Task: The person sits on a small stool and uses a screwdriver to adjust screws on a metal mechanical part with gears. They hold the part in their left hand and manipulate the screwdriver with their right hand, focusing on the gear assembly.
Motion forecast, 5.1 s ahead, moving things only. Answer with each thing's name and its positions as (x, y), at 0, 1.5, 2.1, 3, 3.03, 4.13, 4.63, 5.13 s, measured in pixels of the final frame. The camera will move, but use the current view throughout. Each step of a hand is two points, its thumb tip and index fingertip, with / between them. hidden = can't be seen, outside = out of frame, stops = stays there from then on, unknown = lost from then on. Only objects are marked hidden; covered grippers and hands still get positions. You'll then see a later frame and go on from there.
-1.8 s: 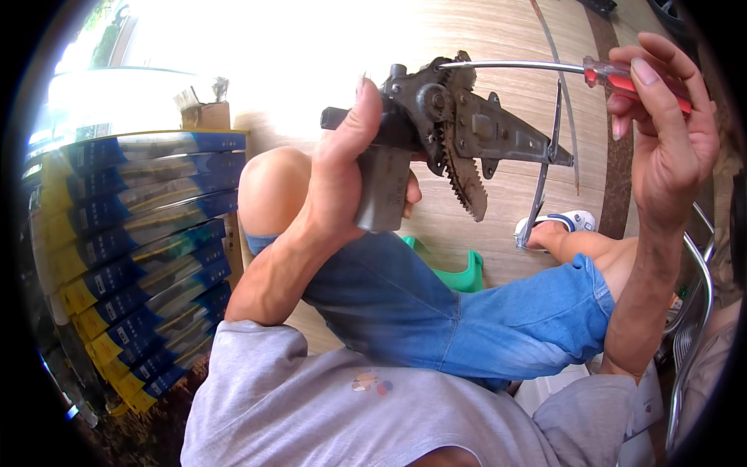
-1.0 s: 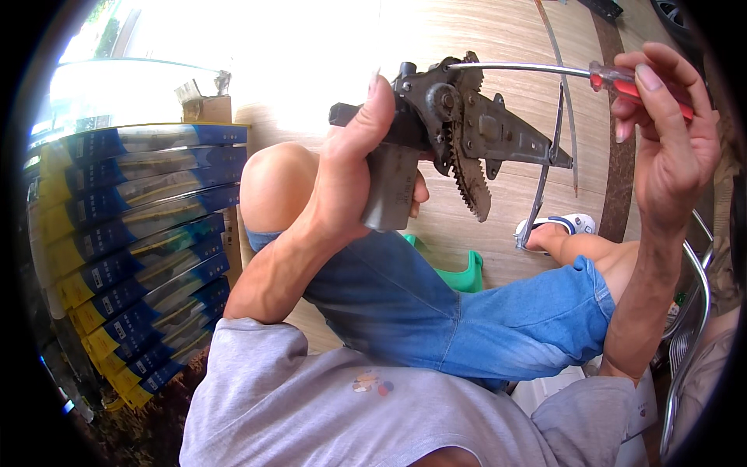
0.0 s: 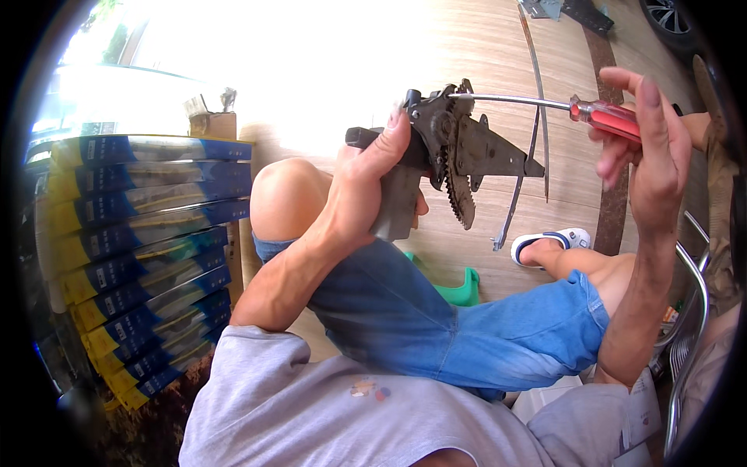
metal window regulator with gear and motor: (460, 144) (449, 161) (452, 151) (454, 129) (457, 130) (454, 139) stops
red-handled screwdriver: (574, 107) (500, 111) (505, 101) (493, 85) (494, 85) (457, 94) (461, 96) (454, 97)
left hand: (401, 104)/(442, 143) (410, 121)/(428, 149) (415, 109)/(430, 135) (433, 88)/(446, 113) (432, 88)/(445, 113) (435, 108)/(437, 130) stops
right hand: (619, 101)/(614, 70) (520, 84)/(518, 91) (519, 81)/(518, 83) (499, 71)/(500, 75) (498, 74)/(499, 75) (462, 85)/(458, 74) (466, 85)/(460, 79) (465, 88)/(453, 80)

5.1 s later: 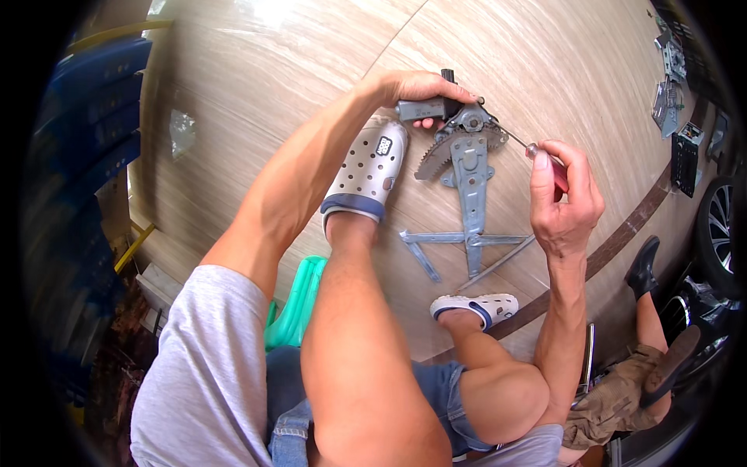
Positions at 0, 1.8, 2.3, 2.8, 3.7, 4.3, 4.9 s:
red-handled screwdriver: (532, 151) (536, 148) (561, 155) hidden hidden hidden hidden
left hand: (478, 101)/(458, 124) (468, 112)/(458, 121) (462, 111)/(453, 121) (470, 112)/(460, 122) (455, 112)/(447, 118) stops
right hand: (554, 158)/(554, 137) (548, 152)/(566, 134) (583, 155)/(596, 141) (505, 123)/(509, 129) (480, 125)/(488, 124) (483, 125)/(487, 129) (479, 124)/(484, 124)

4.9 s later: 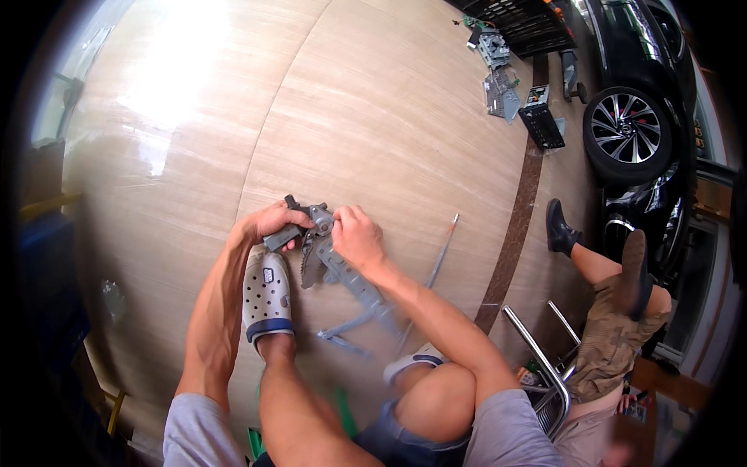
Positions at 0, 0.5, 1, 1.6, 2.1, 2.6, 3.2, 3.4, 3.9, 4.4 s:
left hand: (312, 220)/(309, 228) (317, 217)/(314, 228) (316, 218)/(313, 229) (317, 218)/(313, 230) (317, 217)/(316, 228) (318, 216)/(316, 227) (320, 204)/(314, 228) stops
right hand: (333, 219)/(338, 216) (342, 214)/(347, 213) (341, 211)/(347, 212) (343, 214)/(349, 215) (345, 220)/(348, 214) (324, 232)/(321, 228) (315, 235)/(321, 233) stops

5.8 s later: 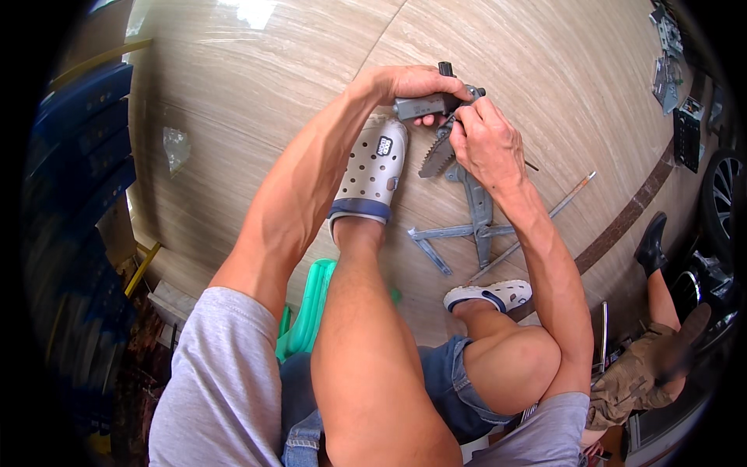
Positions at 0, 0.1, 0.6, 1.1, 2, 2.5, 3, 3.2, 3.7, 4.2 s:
metal window regulator with gear and motor: (453, 147) (452, 147) (455, 146) (453, 146) (455, 146) (472, 146) stops
small metal screw: hidden hidden hidden hidden hidden (500, 100) (529, 108) stops
left hand: (471, 95)/(455, 113) (472, 95)/(455, 113) (471, 94)/(454, 112) (472, 95)/(455, 114) (472, 95)/(457, 114) (470, 97)/(457, 114) (467, 104)/(455, 115) (464, 107)/(455, 116) (458, 115)/(452, 118) (461, 114)/(455, 118)
right hand: (457, 124)/(465, 122) (457, 125)/(466, 122) (452, 121)/(465, 121) (456, 121)/(466, 120) (459, 124)/(466, 121) (506, 103)/(509, 98) (531, 112)/(536, 106) (539, 114)/(541, 108) (474, 95)/(481, 92) (487, 91)/(492, 87)

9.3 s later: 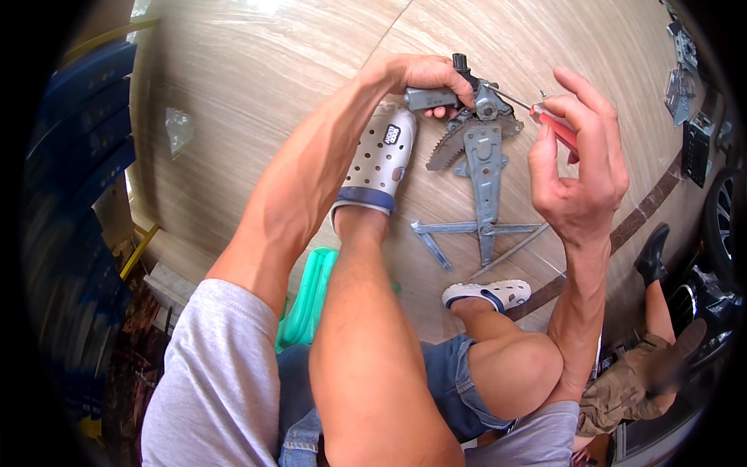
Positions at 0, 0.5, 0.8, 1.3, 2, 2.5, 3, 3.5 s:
red-handled screwdriver: (537, 112) (544, 110) (577, 133) (503, 185) (503, 185) (503, 185) hidden hidden
small metal screw: hidden hidden hidden hidden hidden (553, 110) (549, 138) (549, 138)
left hand: (476, 105)/(466, 110) (478, 105)/(469, 111) (476, 106)/(467, 111) (474, 104)/(466, 110) (470, 103)/(464, 108) (471, 105)/(463, 109) (470, 105)/(463, 109) (454, 61)/(464, 83)
right hand: (547, 109)/(553, 89) (561, 105)/(571, 78) (618, 115)/(620, 93) (477, 89)/(495, 98) (487, 86)/(493, 93) (555, 110)/(554, 118) (469, 229)/(495, 198) (482, 210)/(503, 200)

